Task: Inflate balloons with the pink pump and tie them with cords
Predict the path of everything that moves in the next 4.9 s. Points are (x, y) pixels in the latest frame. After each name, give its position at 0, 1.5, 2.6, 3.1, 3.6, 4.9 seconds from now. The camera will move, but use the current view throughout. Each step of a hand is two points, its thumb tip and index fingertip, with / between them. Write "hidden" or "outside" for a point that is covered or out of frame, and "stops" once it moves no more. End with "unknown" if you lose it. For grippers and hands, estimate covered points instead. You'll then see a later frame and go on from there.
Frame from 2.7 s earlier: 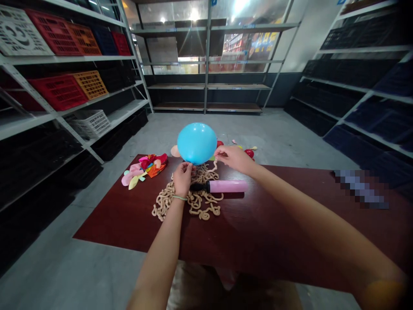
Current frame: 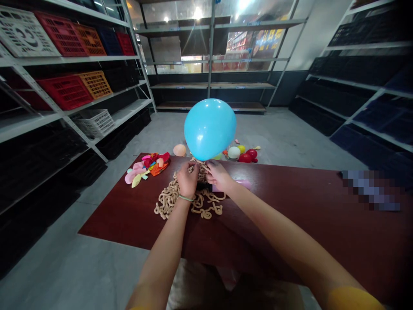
blue balloon: (210, 129) (219, 151) (245, 156) (216, 149) (216, 148) (209, 146)
short beige cord: (201, 166) (216, 167) (210, 165) (214, 162) (210, 171) (208, 172)
left hand: (197, 164)/(197, 164) (215, 168)/(216, 173) (217, 171)/(218, 182) (210, 165)/(212, 167) (215, 169)/(213, 170) (213, 172)/(211, 171)
right hand: (203, 160)/(203, 166) (218, 158)/(216, 152) (207, 155)/(202, 156) (226, 151)/(221, 151) (222, 161)/(217, 162) (215, 170)/(215, 171)

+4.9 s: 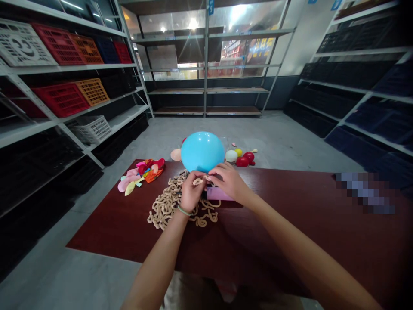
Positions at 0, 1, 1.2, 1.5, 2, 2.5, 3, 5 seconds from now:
blue balloon: (203, 152) (214, 154) (210, 153) (214, 153) (215, 154) (213, 152) (224, 148) hidden
short beige cord: (202, 178) (210, 177) (212, 174) (209, 177) (210, 179) (212, 176) (222, 183) hidden
left hand: (207, 178)/(204, 177) (207, 176)/(205, 178) (207, 175)/(206, 177) (206, 174)/(205, 177) (207, 176)/(207, 178) (208, 174)/(208, 177) (223, 182)/(222, 184) (147, 169)/(151, 167)
right hand: (209, 176)/(209, 177) (220, 173)/(219, 175) (223, 171)/(222, 172) (217, 175)/(213, 168) (216, 177)/(212, 179) (220, 174)/(217, 174) (238, 164)/(248, 152) (163, 165)/(163, 165)

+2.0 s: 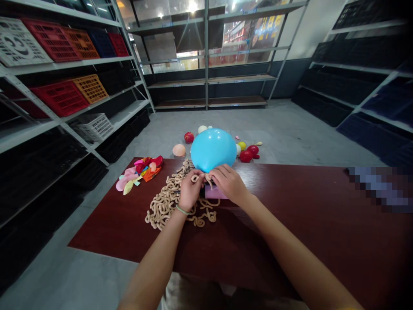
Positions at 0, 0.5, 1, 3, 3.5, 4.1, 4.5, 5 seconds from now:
blue balloon: (214, 150) (211, 149) (221, 144) hidden hidden hidden (207, 159) (207, 159)
red printed balloon: hidden hidden hidden (152, 165) (154, 164) (180, 172) (212, 177) (215, 176)
short beige cord: (207, 177) (210, 174) (220, 182) hidden hidden hidden hidden hidden
left hand: (204, 174)/(204, 176) (205, 173)/(205, 175) (220, 181)/(220, 182) (143, 168)/(148, 165) (144, 169)/(148, 166) (166, 169)/(172, 166) (202, 168)/(202, 166) (202, 173)/(198, 173)
right hand: (213, 176)/(209, 178) (218, 172)/(215, 172) (237, 162)/(248, 148) (160, 163)/(160, 163) (162, 163)/(160, 158) (178, 165)/(176, 167) (210, 170)/(207, 170) (228, 177)/(227, 175)

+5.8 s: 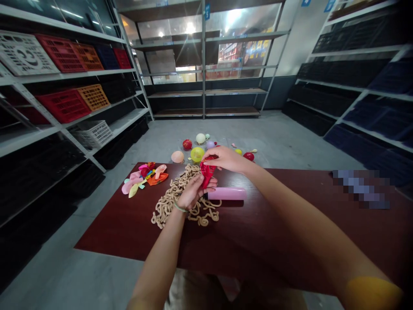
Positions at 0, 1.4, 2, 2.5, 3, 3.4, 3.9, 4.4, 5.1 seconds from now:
red printed balloon: (207, 171) (177, 173) (183, 175) (180, 173) (149, 154) (183, 146) (181, 145) (154, 141) (164, 152)
pink hand pump: (223, 194) (223, 188) (219, 187) (218, 186) (221, 186) stops
left hand: (205, 176)/(212, 176) (182, 168)/(182, 165) (191, 170)/(190, 167) (184, 164)/(191, 167) (163, 149)/(171, 153) (198, 151)/(201, 159) (196, 152)/(201, 159) (172, 146)/(178, 153) (180, 155)/(186, 162)
right hand: (205, 163)/(202, 164) (228, 194)/(223, 179) (224, 195)/(220, 179) (223, 195)/(219, 179) (229, 195)/(223, 178) (225, 193)/(227, 176) (225, 196)/(226, 177) (226, 196)/(224, 178) (228, 195)/(225, 180)

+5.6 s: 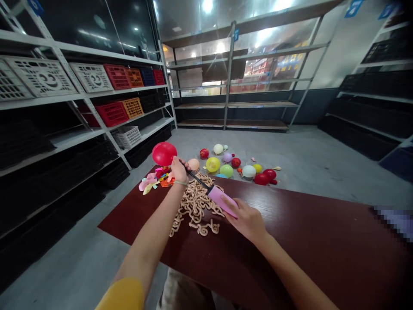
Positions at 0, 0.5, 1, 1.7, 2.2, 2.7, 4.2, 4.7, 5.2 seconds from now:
red printed balloon: (165, 154) (165, 143) (182, 172) (187, 169) (175, 175) (185, 170) (186, 168) (186, 171) (183, 170)
pink hand pump: (221, 199) (222, 197) (227, 197) (233, 194) (227, 198) (233, 210) (227, 209) (225, 205) (225, 203)
left hand: (179, 155)/(182, 161) (180, 153)/(183, 158) (198, 173)/(202, 179) (202, 172)/(207, 177) (196, 177)/(200, 181) (202, 178)/(205, 183) (202, 180)/(204, 184) (206, 183)/(207, 187) (201, 176)/(204, 181)
right hand: (229, 210)/(223, 197) (227, 210)/(222, 196) (235, 206)/(231, 189) (247, 204)/(244, 192) (238, 208)/(239, 200) (237, 221)/(237, 203) (233, 224)/(230, 202) (230, 217)/(229, 199) (229, 216)/(229, 195)

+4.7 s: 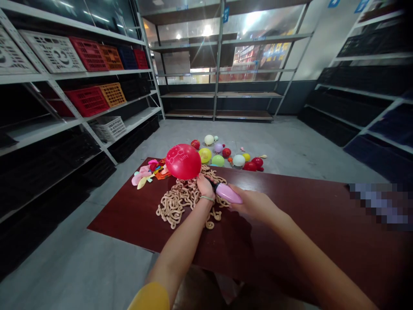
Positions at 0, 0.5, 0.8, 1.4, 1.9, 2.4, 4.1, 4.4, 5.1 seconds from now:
red printed balloon: (183, 162) (181, 160) (184, 156) (177, 152) (179, 138) hidden (173, 140) (159, 165) (165, 162)
pink hand pump: (226, 193) (226, 191) (234, 198) (234, 197) (231, 189) (237, 184) (235, 193) (246, 198) (250, 203)
left hand: (204, 173)/(206, 177) (200, 165)/(203, 171) (200, 165)/(204, 170) (196, 160)/(200, 167) (195, 160)/(200, 166) unknown
right hand: (232, 204)/(229, 186) (232, 203)/(230, 183) (241, 213)/(236, 189) (239, 211)/(237, 189) (237, 199)/(238, 187) (244, 192)/(242, 179) (242, 202)/(240, 186) (253, 205)/(249, 190) (255, 212)/(254, 195)

